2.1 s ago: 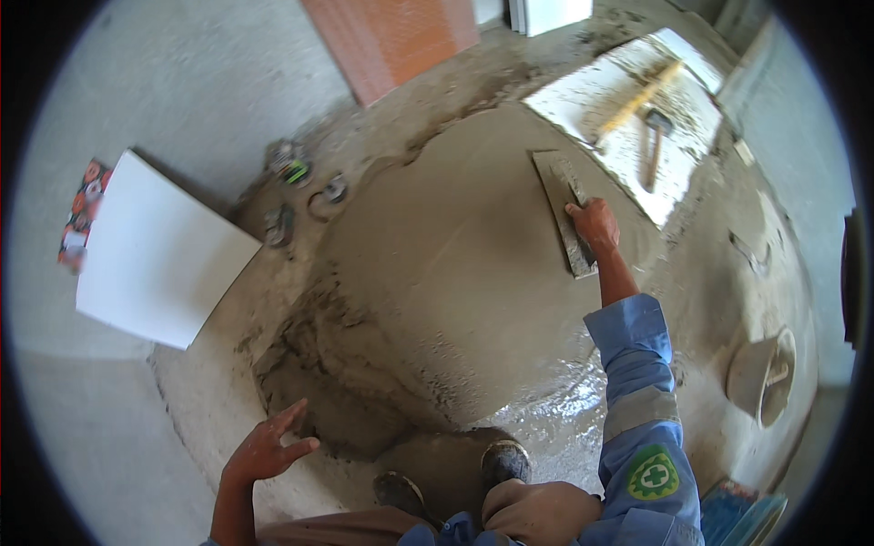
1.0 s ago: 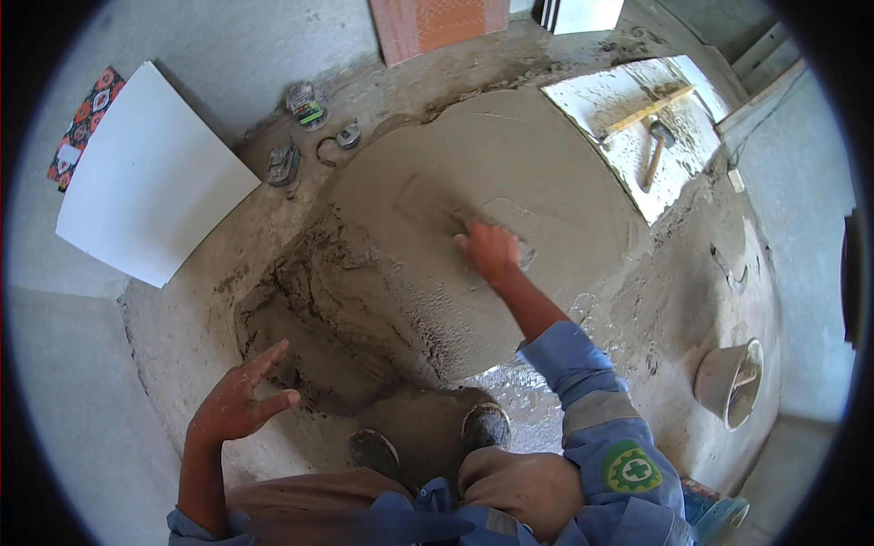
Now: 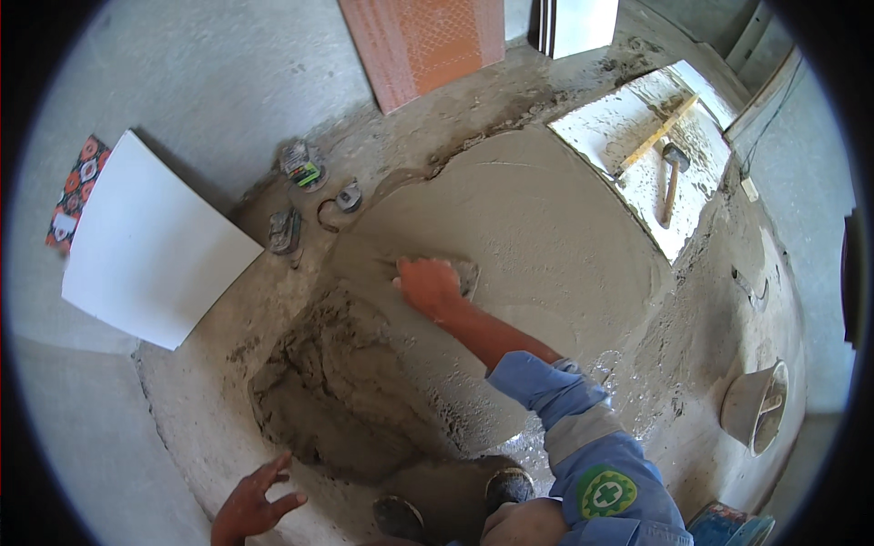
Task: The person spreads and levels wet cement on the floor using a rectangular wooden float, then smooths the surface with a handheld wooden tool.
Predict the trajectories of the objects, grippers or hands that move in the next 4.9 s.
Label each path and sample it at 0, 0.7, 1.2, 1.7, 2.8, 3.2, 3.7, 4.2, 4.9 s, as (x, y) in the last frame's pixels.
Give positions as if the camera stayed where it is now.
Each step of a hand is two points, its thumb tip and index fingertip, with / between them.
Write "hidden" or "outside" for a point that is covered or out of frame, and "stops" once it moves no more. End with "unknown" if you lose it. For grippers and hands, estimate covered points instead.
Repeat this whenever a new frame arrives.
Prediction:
rectangular wooden float: (407, 270) (543, 182) (556, 218) (554, 190) (429, 261) (529, 237) (487, 246) (403, 282) (490, 193)
left hand: (307, 503)/(284, 453) (301, 482)/(291, 444) (296, 484)/(287, 446) (293, 493)/(280, 455) (320, 487)/(297, 439) (313, 500)/(292, 449) (313, 510)/(290, 457) (304, 515)/(281, 465) (305, 519)/(283, 475)
right hand: (398, 281)/(410, 271) (543, 179)/(555, 179) (563, 215)/(577, 216) (554, 182)/(571, 184) (424, 259)/(439, 250) (530, 250)/(545, 243) (487, 241)/(511, 246) (415, 297)/(428, 280) (485, 203)/(500, 190)

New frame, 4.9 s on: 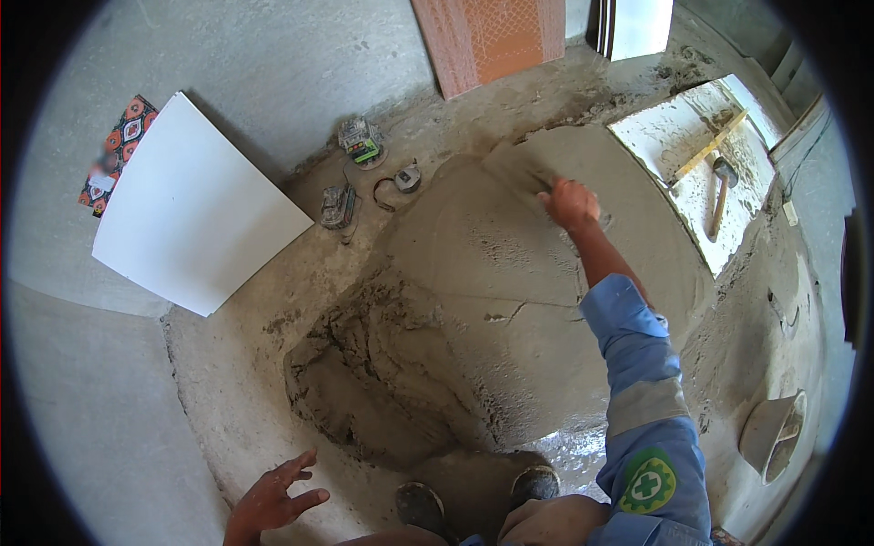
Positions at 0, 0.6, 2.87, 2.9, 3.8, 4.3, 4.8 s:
rectangular wooden float: (546, 188) (473, 234) (597, 207) (599, 210) (668, 305) (601, 208) (634, 258)
left hand: (328, 500)/(311, 453) (339, 482)/(323, 430) (319, 466)/(311, 426) (318, 467)/(311, 425) (333, 464)/(333, 413) (318, 463)/(317, 419) (337, 452)/(335, 405)
right hand: (541, 197)/(556, 186) (471, 230)/(486, 227) (584, 189)/(583, 189) (588, 193)/(587, 193) (662, 292)/(659, 289) (582, 192)/(585, 190) (623, 247)/(625, 242)

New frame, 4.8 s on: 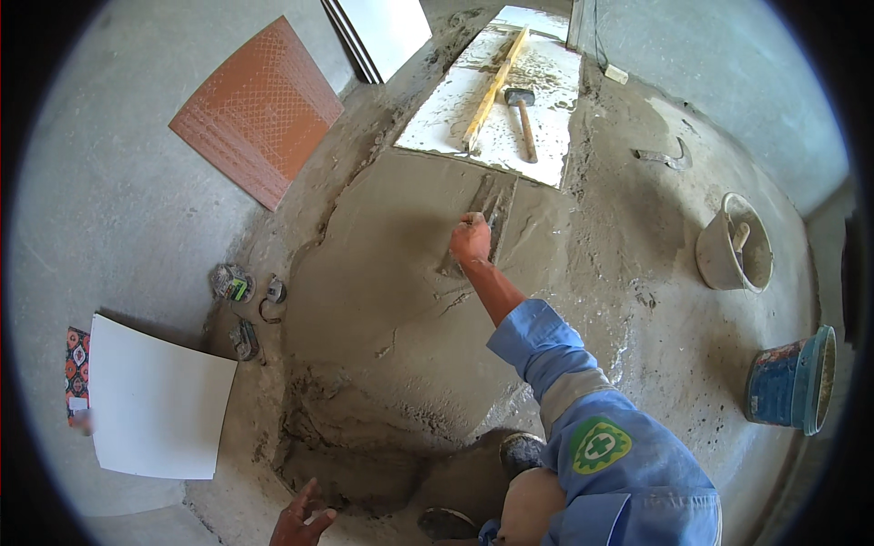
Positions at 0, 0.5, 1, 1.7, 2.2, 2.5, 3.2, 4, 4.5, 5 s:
rectangular wooden float: (478, 227) (524, 240) (473, 236) (547, 241) (459, 220) (478, 223) (508, 240) (508, 237) (523, 240) (512, 279)
right hand: (461, 226)/(463, 220) (510, 236)/(509, 231) (455, 239)/(454, 233) (538, 252)/(534, 246) (443, 222)/(440, 218) (461, 222)/(460, 220) (496, 236)/(494, 234) (498, 232)/(494, 230) (514, 238)/(509, 237) (514, 288)/(515, 283)

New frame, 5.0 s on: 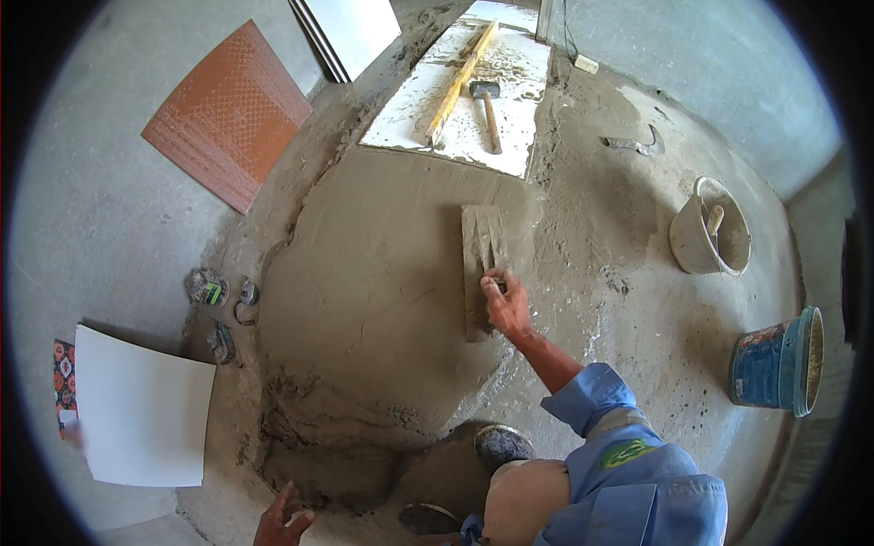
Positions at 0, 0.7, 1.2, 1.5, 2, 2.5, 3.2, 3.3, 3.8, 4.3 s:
rectangular wooden float: (485, 273) (445, 227) (393, 349) (464, 273) (455, 336) (531, 262) (416, 207) (404, 221) (369, 353) (356, 256)
left hand: (306, 515)/(291, 483) (322, 505)/(296, 478) (323, 506)/(298, 476) (319, 518)/(293, 490) (320, 512)/(295, 481) (321, 518)/(295, 489) (328, 529)/(304, 505) stops
right hand: (486, 282)/(489, 277) (447, 222)/(458, 219) (399, 357)/(407, 344) (474, 285)/(486, 275) (468, 344)/(476, 328) (538, 261)/(549, 255) (414, 206)/(430, 201) (401, 220)/(416, 213) (374, 358)/(379, 343) (354, 269)/(364, 259)

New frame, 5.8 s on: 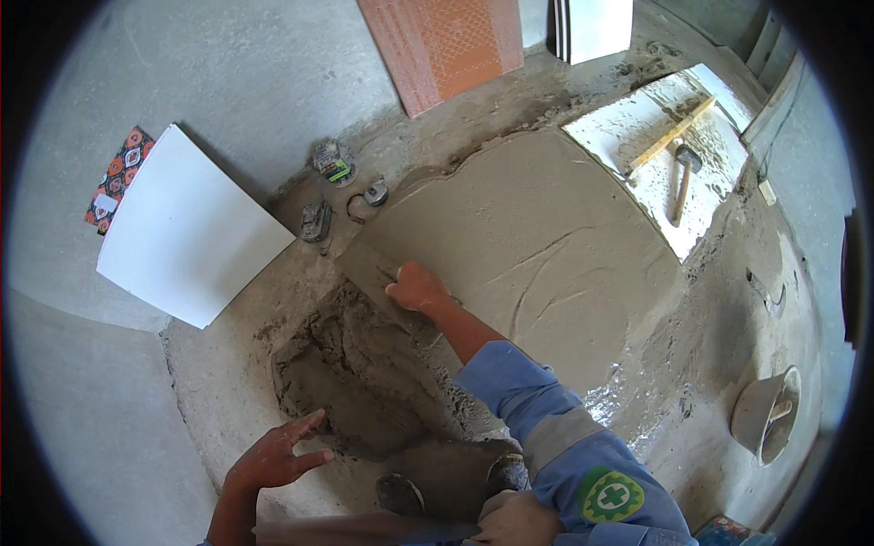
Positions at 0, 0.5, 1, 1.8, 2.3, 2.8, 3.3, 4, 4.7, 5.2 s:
rectangular wooden float: (393, 288) (456, 246) (553, 181) (611, 258) (646, 316) (490, 319) (543, 334) (624, 312) (663, 330) (513, 253)
left hand: (334, 460)/(317, 415) (324, 460)/(308, 419) (311, 455)/(307, 423) (316, 445)/(316, 402) (311, 458)/(300, 411) (328, 450)/(318, 401) (327, 450)/(318, 396) (321, 451)/(313, 402) (321, 451)/(311, 403) (323, 463)/(308, 417)
right hand: (393, 292)/(402, 284) (454, 264)/(465, 256) (548, 176)/(559, 179) (613, 255)/(620, 260) (648, 316)/(653, 326) (496, 323)/(508, 315) (537, 354)/(555, 347) (628, 318)/(640, 317) (664, 330)/(670, 336) (516, 252)/(532, 247)

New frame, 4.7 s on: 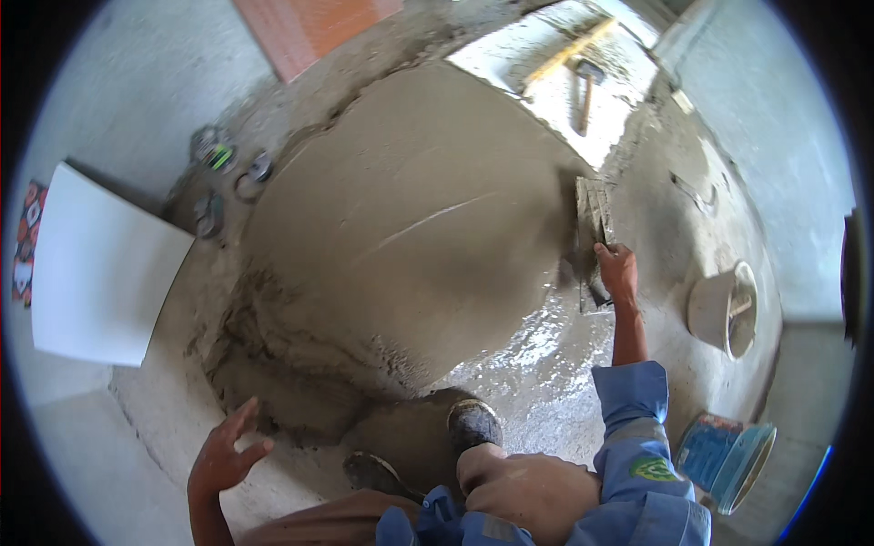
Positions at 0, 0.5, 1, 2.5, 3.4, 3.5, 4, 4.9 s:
rectangular wooden float: (595, 244) (417, 193) (306, 306) (331, 188) (374, 242) (409, 257) (483, 340) (383, 163)
left hand: (273, 450)/(249, 401) (277, 463)/(251, 418) (277, 459)/(251, 412) (265, 526)/(234, 488) (262, 509)/(232, 472) (257, 489)/(227, 448) (269, 461)/(239, 408) (266, 485)/(239, 449)
right hand: (597, 245)/(605, 250) (419, 191)/(436, 184) (308, 306)/(327, 301) (338, 182)/(348, 175) (379, 221)/(380, 219) (410, 242)/(411, 239) (487, 324)/(487, 317) (391, 160)/(394, 153)

